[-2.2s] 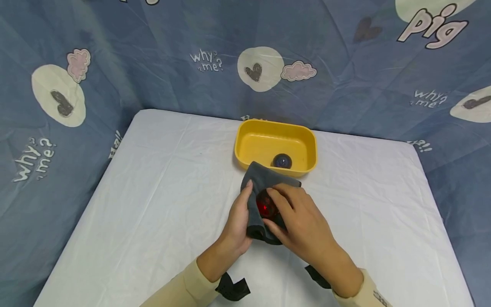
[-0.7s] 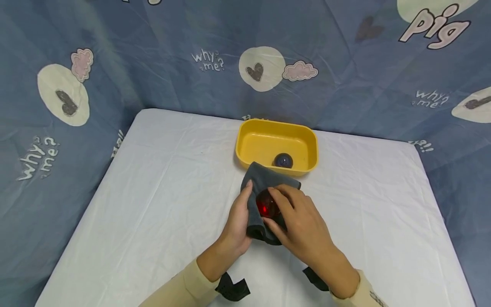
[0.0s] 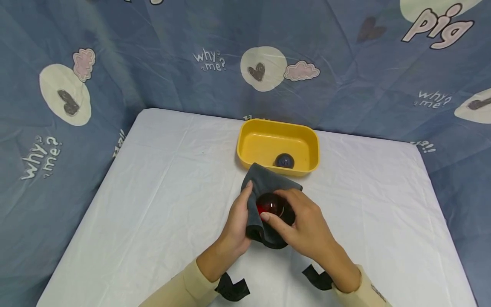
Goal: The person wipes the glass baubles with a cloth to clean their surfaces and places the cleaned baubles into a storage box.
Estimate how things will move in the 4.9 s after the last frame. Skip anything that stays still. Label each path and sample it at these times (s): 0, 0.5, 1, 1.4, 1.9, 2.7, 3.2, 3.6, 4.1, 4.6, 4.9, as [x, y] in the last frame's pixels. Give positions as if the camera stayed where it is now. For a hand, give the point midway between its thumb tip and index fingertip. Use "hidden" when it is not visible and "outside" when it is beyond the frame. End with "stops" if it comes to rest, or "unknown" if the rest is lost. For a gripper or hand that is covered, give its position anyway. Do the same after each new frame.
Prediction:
red glass ball: [270, 206] [271, 199] [289, 170] [295, 154] [283, 146] [268, 153] [266, 155] stops
left hand: [251, 179] [244, 179] [240, 179] [240, 181] [240, 183] [242, 185] [243, 185] [241, 184] stops
right hand: [260, 204] [269, 192] [284, 166] [292, 150] [274, 142] [257, 155] [255, 156] [255, 158] stops

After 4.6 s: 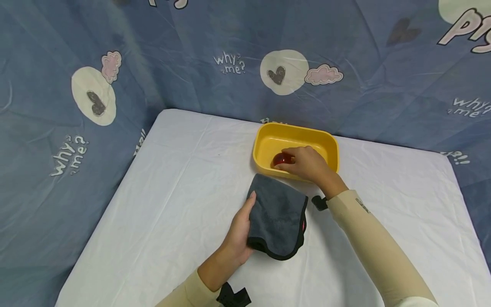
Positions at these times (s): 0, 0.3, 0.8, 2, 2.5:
dark gray cleaning cloth: [277, 215] [277, 215] [275, 214] [219, 208] [210, 209]
left hand: [254, 188] [254, 187] [252, 187] [195, 185] [192, 189]
right hand: [270, 163] [268, 162] [281, 150] [334, 165] [342, 177]

